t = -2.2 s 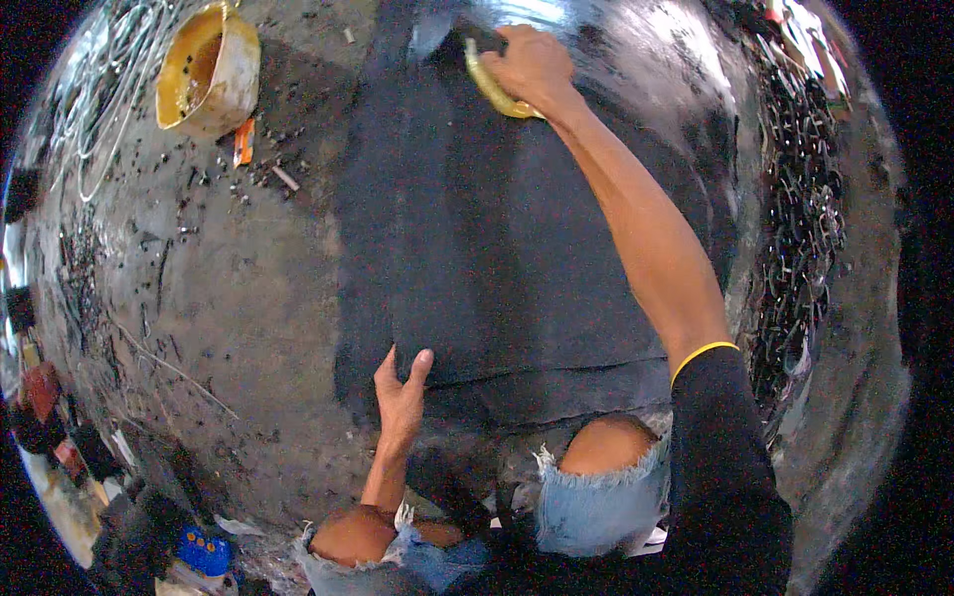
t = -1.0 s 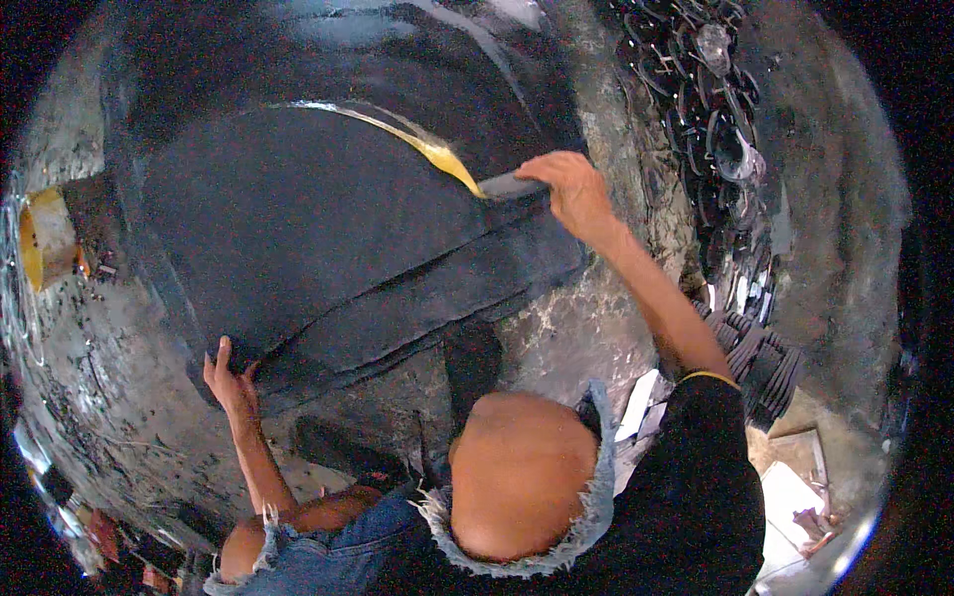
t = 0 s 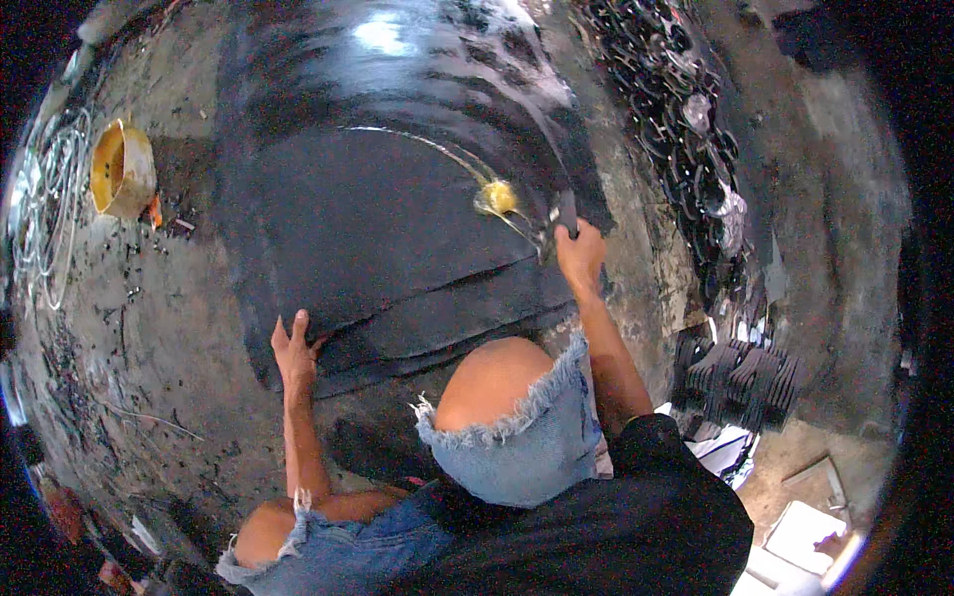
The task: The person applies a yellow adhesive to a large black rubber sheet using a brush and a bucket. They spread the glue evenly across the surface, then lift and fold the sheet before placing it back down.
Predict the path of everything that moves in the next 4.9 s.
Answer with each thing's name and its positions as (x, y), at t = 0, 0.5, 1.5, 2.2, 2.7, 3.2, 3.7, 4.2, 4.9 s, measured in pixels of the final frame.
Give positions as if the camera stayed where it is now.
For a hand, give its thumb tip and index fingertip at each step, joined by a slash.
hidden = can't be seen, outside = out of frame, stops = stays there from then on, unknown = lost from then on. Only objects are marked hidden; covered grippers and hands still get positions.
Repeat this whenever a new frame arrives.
flat black glue scraper: (563, 213) (303, 108) (292, 312) (316, 133) (357, 315) (388, 140) (407, 288) (470, 166) (482, 278)
left hand: (300, 311)/(287, 309) (302, 323)/(314, 317) (300, 372)/(305, 367) (257, 362)/(261, 364) (255, 357)/(257, 361) (258, 357)/(260, 361) (254, 360)/(255, 364) (260, 336)/(267, 339) (243, 333)/(255, 344)
right hand: (560, 225)/(568, 222) (302, 122)/(320, 106) (321, 298)/(303, 296) (335, 135)/(333, 123) (393, 303)/(368, 300) (404, 153)/(399, 138) (444, 278)/(417, 275) (473, 173)/(483, 154) (508, 269)/(490, 263)

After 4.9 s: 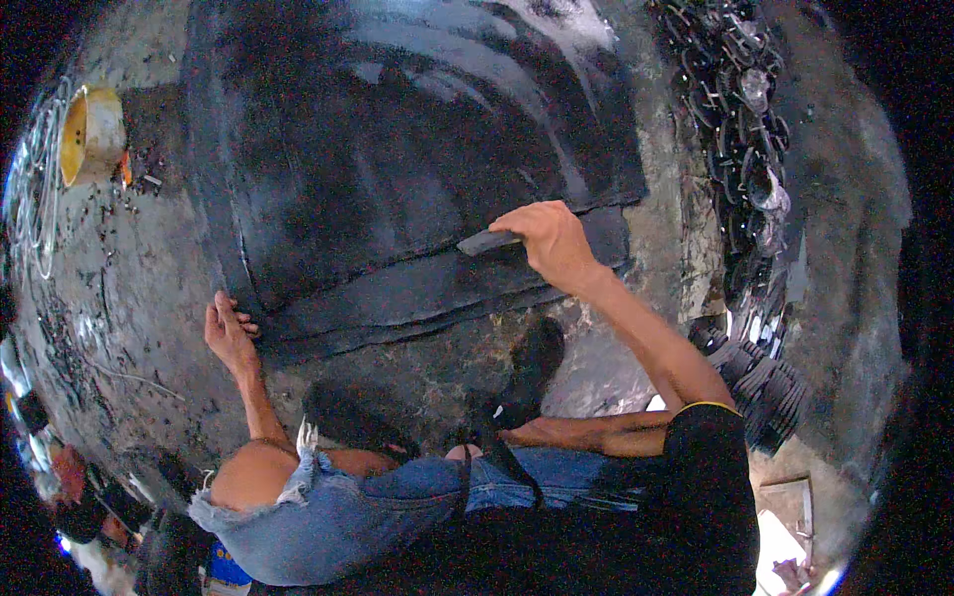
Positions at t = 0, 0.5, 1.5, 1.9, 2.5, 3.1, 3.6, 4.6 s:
flat black glue scraper: (489, 240) (496, 40) (545, 37) hidden (82, 126) (74, 165) stops
large black rubber sheet: (417, 104) (417, 104) (417, 104) (417, 104) (417, 104) (417, 104) (412, 48) (415, 3)
left hand: (219, 292)/(233, 301) (223, 295)/(239, 305) (220, 304)/(236, 301) (246, 296)/(257, 303) (256, 307)/(263, 312) (243, 294)/(254, 292) (230, 292)/(238, 310) (222, 229)/(219, 265)
right hand: (521, 232)/(500, 222) (503, 43)/(497, 33) (574, 54)/(548, 25) unknown

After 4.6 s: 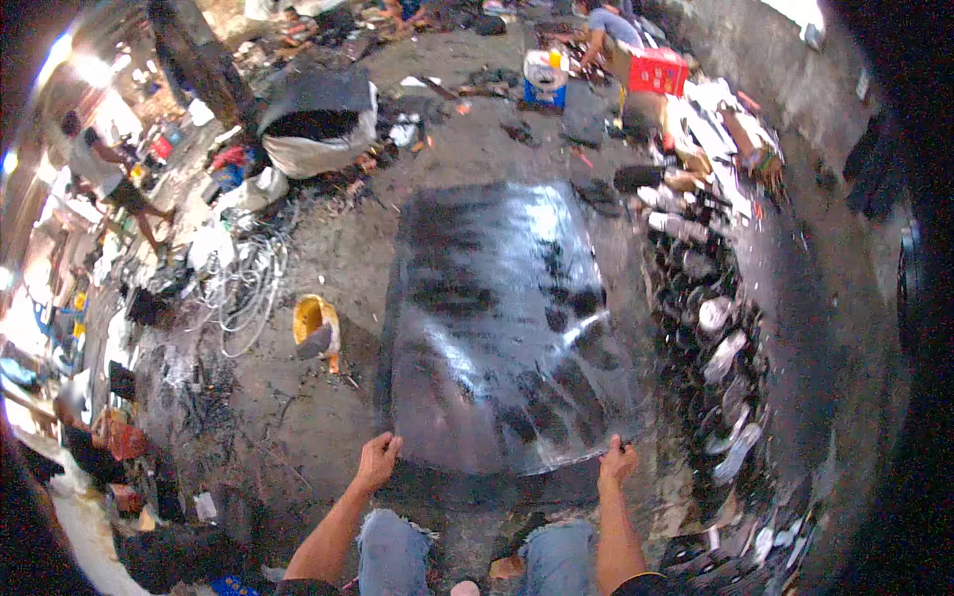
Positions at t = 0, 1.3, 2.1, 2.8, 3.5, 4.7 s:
flat black glue scraper: (313, 343) (313, 343) (313, 343) (313, 343) (307, 351) (528, 228)
large black rubber sheet: (504, 328) (333, 82) (170, 239) (206, 348) (332, 240) (332, 240)
left hand: (400, 442)/(391, 452) (118, 21)/(122, 28) (70, 220)/(68, 220) (153, 421)/(153, 428) (209, 481)/(201, 476) (306, 346)/(310, 345)

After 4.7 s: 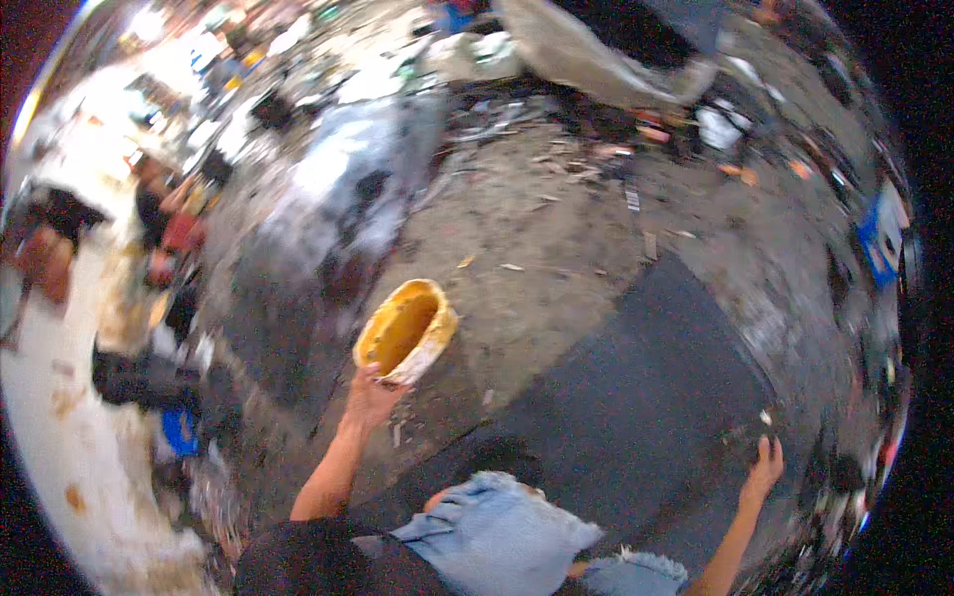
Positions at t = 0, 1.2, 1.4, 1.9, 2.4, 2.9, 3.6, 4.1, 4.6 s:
flat black glue scraper: (757, 429) outside (709, 592) (777, 569) (777, 572) (749, 550) (731, 491) outside outside
yellow plastic glue tub: (404, 332) (803, 475) (809, 487) (810, 497) (809, 508) (803, 526) (522, 259) stops
left hand: (377, 366)/(393, 349) (805, 452)/(812, 413) (811, 473)/(828, 423) (808, 481)/(839, 427) (812, 488)/(819, 460) (798, 520)/(801, 492) (489, 260)/(479, 240) (518, 289)/(516, 282) (661, 296)/(669, 276)
right hand: (765, 441)/(774, 435) outside/(672, 594) (697, 588)/(704, 582) (767, 561)/(776, 565) (768, 558)/(778, 564) (731, 555)/(752, 545) (734, 500)/(738, 483) outside outside

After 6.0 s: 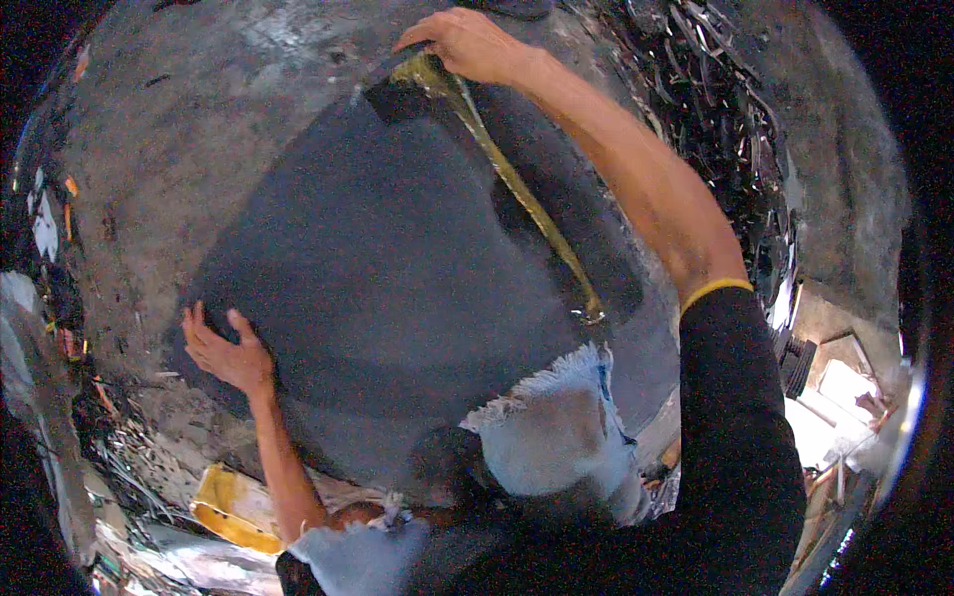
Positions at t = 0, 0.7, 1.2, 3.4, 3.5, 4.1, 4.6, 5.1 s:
flat black glue scraper: (394, 64) (623, 310) (644, 296) (251, 423) (239, 421) (434, 207) (462, 145) (245, 419)
left hand: (230, 308)/(196, 305) (188, 364)/(166, 360) (213, 354)/(187, 356) (339, 448)/(316, 452) (344, 449)/(323, 455) (333, 458)/(324, 473) (354, 461)/(337, 467) (362, 466)/(347, 468)
right hand: (426, 56)/(401, 46) (648, 316)/(639, 302) (636, 310)/(650, 301) (243, 400)/(240, 408) (234, 394)/(231, 404) (471, 170)/(439, 177) (472, 154)/(487, 128) (258, 414)/(240, 396)

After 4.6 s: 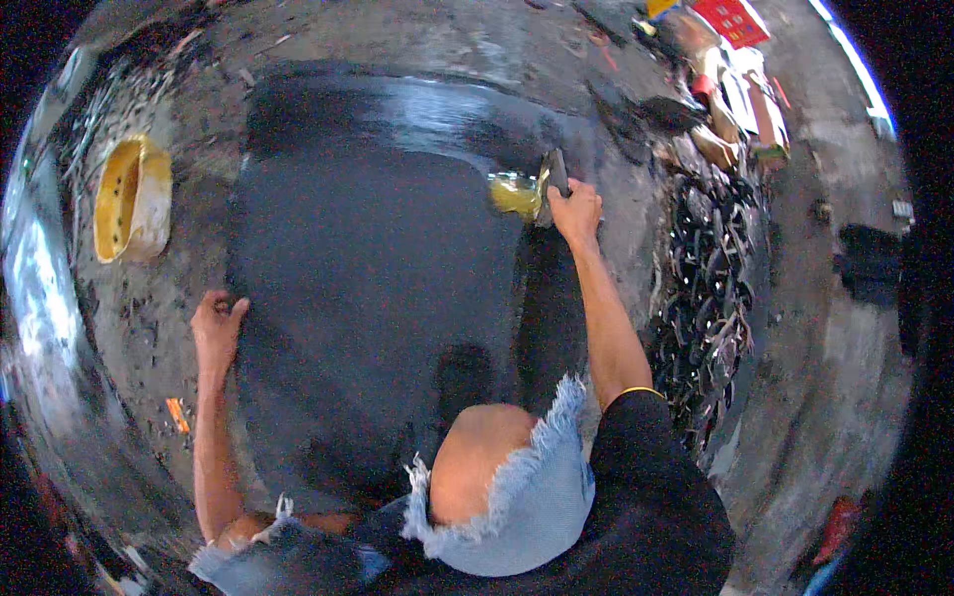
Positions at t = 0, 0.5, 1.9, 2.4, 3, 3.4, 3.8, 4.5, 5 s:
flat black glue scraper: (552, 182) (250, 160) (598, 301) (289, 188) (247, 298) (517, 324) (567, 352) (246, 280) (291, 348)
yellow plastic glue tub: (133, 198) (133, 198) (143, 258) (136, 268) stops
left hand: (247, 302)/(229, 293) (258, 302)/(242, 293) (162, 298)/(134, 294) (286, 442)/(266, 425) (223, 359)/(205, 335) (199, 432)/(187, 413) (201, 442)/(202, 436) (280, 464)/(256, 449) (285, 486)/(272, 475)
right hand: (553, 189)/(571, 188) (268, 163)/(273, 143) (581, 314)/(589, 310) (293, 215)/(309, 191) (267, 271)/(245, 273) (549, 317)/(530, 311) (563, 374)/(570, 364) (262, 297)/(265, 272) (317, 323)/(294, 328)

